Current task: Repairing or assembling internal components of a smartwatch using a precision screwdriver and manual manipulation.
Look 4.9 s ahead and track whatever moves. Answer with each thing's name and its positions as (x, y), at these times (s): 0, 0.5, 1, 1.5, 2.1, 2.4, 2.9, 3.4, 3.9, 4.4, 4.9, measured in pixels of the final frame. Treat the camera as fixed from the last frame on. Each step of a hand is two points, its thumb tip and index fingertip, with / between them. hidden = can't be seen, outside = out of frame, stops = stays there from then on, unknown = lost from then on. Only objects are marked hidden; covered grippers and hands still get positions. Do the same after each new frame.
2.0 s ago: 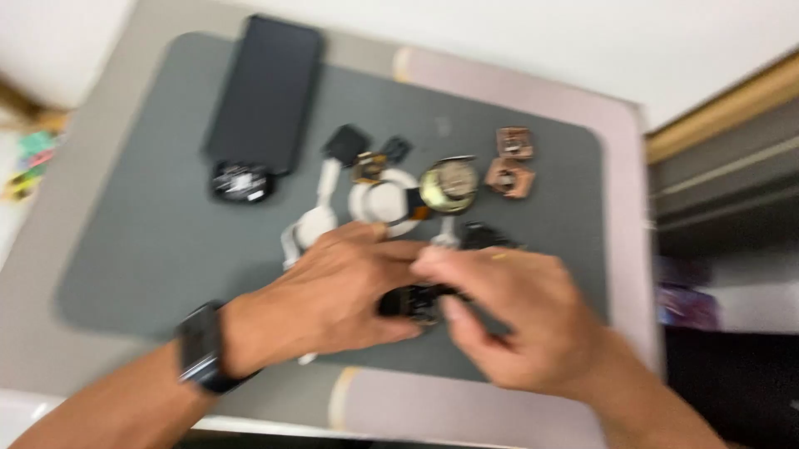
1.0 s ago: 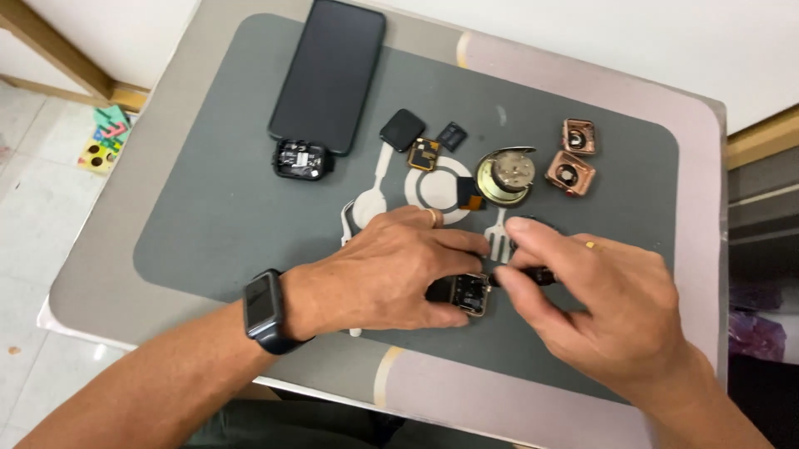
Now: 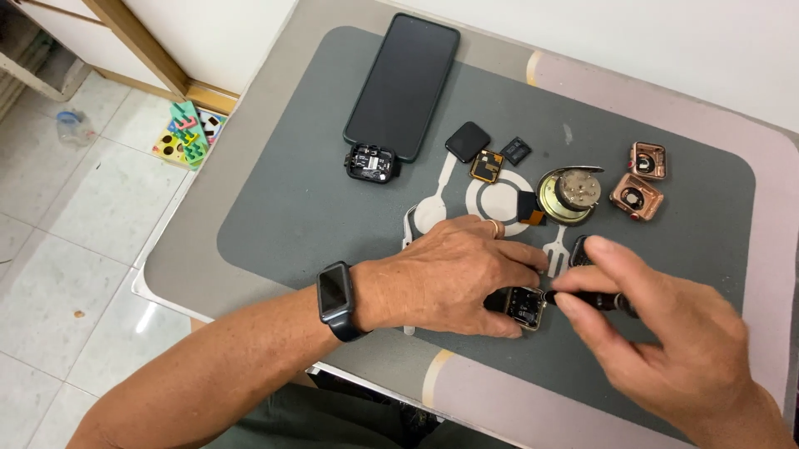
black precision screwdriver: (599, 301) (602, 299) (593, 300) (593, 299) (599, 294) (602, 299) (582, 301) (603, 299) (603, 298) (595, 301) (580, 286)
right hand: (567, 299)/(597, 235) (563, 286)/(596, 245) (573, 298)/(594, 238) (571, 295)/(589, 242) (560, 280)/(597, 242) (559, 281)/(599, 248) (553, 293)/(578, 258) (557, 287)/(596, 250) (559, 281)/(604, 243) (572, 282)/(582, 253) (576, 282)/(565, 278)

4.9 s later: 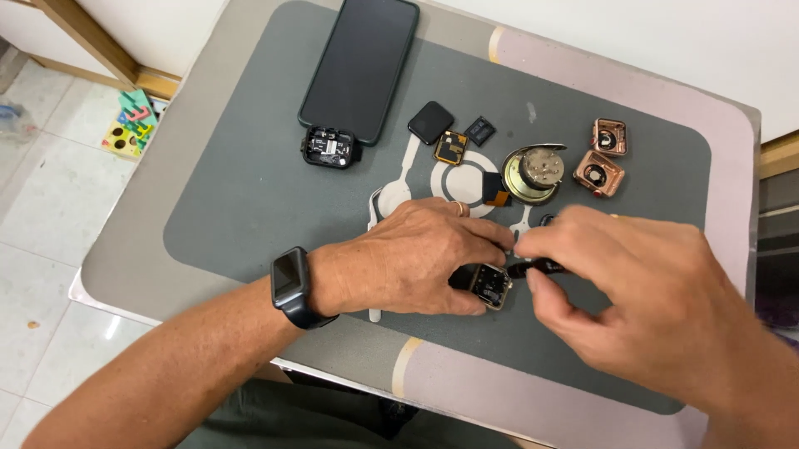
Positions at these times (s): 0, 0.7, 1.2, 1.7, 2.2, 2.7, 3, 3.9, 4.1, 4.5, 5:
black precision screwdriver: (544, 266) (521, 230) (525, 227) (534, 232) (536, 225) (537, 224) (533, 226) (526, 235) stops
open gold smartwatch body with black internals: (491, 286) (466, 256) (468, 257) (470, 258) (473, 254) (474, 255) (473, 256) (474, 259) stops
left hand: (481, 306)/(500, 265) (455, 277)/(481, 241) (454, 277)/(487, 246) (459, 278)/(479, 247) (457, 277)/(507, 223) (467, 281)/(484, 244) (466, 280)/(480, 244) (466, 282)/(468, 251) (467, 282)/(467, 252) (466, 279)/(491, 247) (464, 279)/(487, 239)
right hand: (541, 262)/(529, 258) (521, 234)/(477, 215) (498, 227)/(529, 243) (519, 235)/(472, 212) (501, 219)/(523, 237) (516, 218)/(526, 234) (506, 221)/(543, 244) (493, 230)/(543, 256) (511, 257)/(466, 246) (510, 225)/(469, 205) (526, 255)/(475, 266)

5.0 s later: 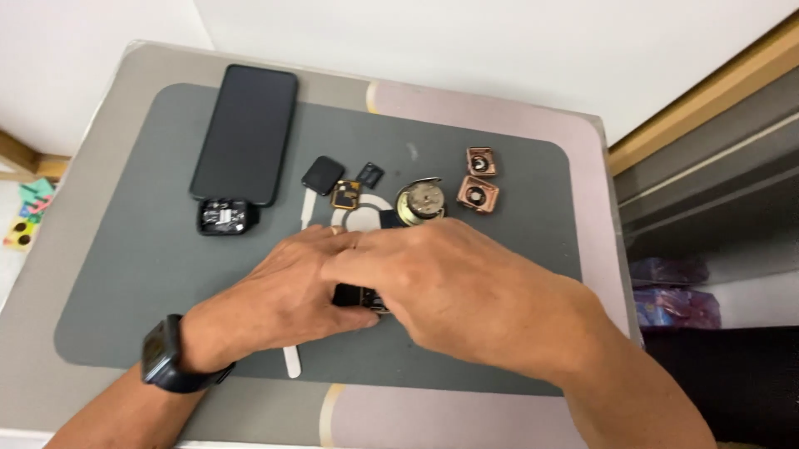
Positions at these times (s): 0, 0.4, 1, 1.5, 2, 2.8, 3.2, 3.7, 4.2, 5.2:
left hand: (371, 315)/(384, 272) (370, 317)/(381, 275) (370, 317)/(386, 279) (372, 317)/(375, 288) (373, 317)/(390, 278) (372, 317)/(360, 284) (371, 319)/(389, 280) (372, 323)/(393, 273) (373, 320)/(384, 278) (370, 322)/(393, 272)
right hand: (396, 287)/(351, 307) (411, 276)/(368, 294) (380, 263)/(359, 257) (361, 264)/(359, 256) (384, 275)/(320, 238) (405, 289)/(339, 253) (391, 266)/(366, 248) (405, 282)/(359, 262) (381, 276)/(383, 268) (394, 278)/(332, 264)

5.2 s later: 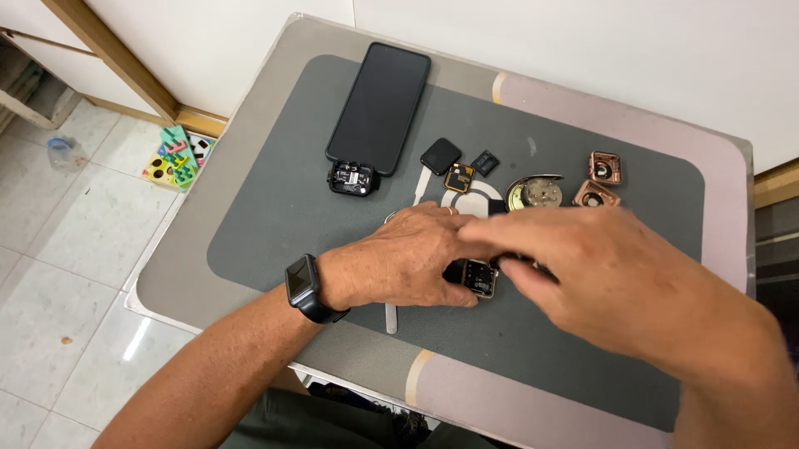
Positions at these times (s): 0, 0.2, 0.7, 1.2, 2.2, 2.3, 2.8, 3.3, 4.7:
left hand: (470, 300)/(500, 259) (472, 296)/(474, 270) (472, 301)/(499, 261) (471, 297)/(501, 264) (471, 297)/(502, 259) (474, 299)/(493, 266) (471, 295)/(503, 248) (472, 299)/(475, 267) (472, 300)/(482, 270)
right hand: (518, 260)/(461, 235) (489, 254)/(476, 237) (513, 267)/(461, 238) (507, 269)/(466, 245) (512, 269)/(457, 242) (511, 270)/(466, 258) (505, 246)/(474, 217) (488, 263)/(483, 211) (490, 245)/(487, 236)

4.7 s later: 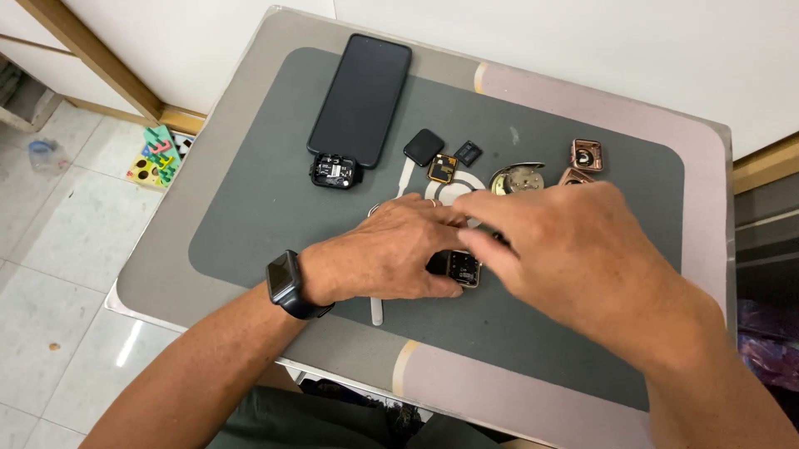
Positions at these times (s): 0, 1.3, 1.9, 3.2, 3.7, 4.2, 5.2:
black precision screwdriver: (496, 236) (496, 249) (499, 254) (530, 239) (617, 197) (623, 185) (679, 175)
left hand: (457, 289)/(466, 259) (455, 286)/(474, 259) (454, 289)/(483, 248) (458, 294)/(480, 254) (468, 285)/(480, 231) (540, 192)/(522, 198) (525, 170)/(520, 182)
right hand: (471, 234)/(468, 224) (475, 258)/(431, 213) (498, 261)/(432, 231) (526, 240)/(508, 180) (626, 181)/(674, 130) (644, 169)/(674, 131) (694, 158)/(741, 115)

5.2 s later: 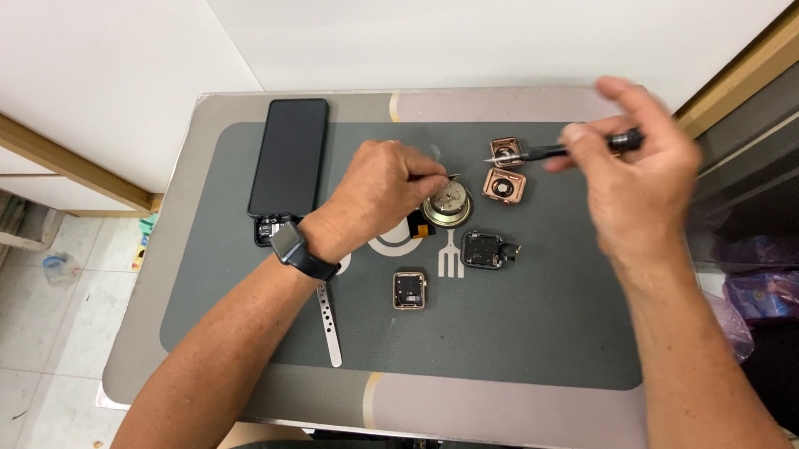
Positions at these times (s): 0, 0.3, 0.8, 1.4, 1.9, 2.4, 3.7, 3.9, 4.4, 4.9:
black precision screwdriver: (564, 151) (574, 182) (498, 248) (437, 268) (430, 270) hidden hidden hidden hidden hidden
open gold smartwatch body with black internals: (409, 289) (409, 289) (409, 289) (408, 286) (408, 286) (401, 288) (395, 289) (394, 291) (393, 295) hidden
left hand: (439, 179)/(438, 190) (445, 171)/(415, 196) (401, 332)/(406, 248) (413, 319)/(416, 262) (412, 318)/(418, 256) (407, 313)/(413, 271) (404, 304)/(389, 281) (394, 301)/(378, 281) (414, 305)/(391, 276) (411, 302)/(389, 280)
right hand: (569, 133)/(598, 84) (559, 162)/(567, 107) (472, 234)/(476, 190) (416, 265)/(418, 228) (410, 264)/(407, 232) (363, 279)/(392, 283) (374, 274)/(344, 261) (376, 271)/(347, 262) (399, 258)/(354, 250) (385, 265)/(356, 259)

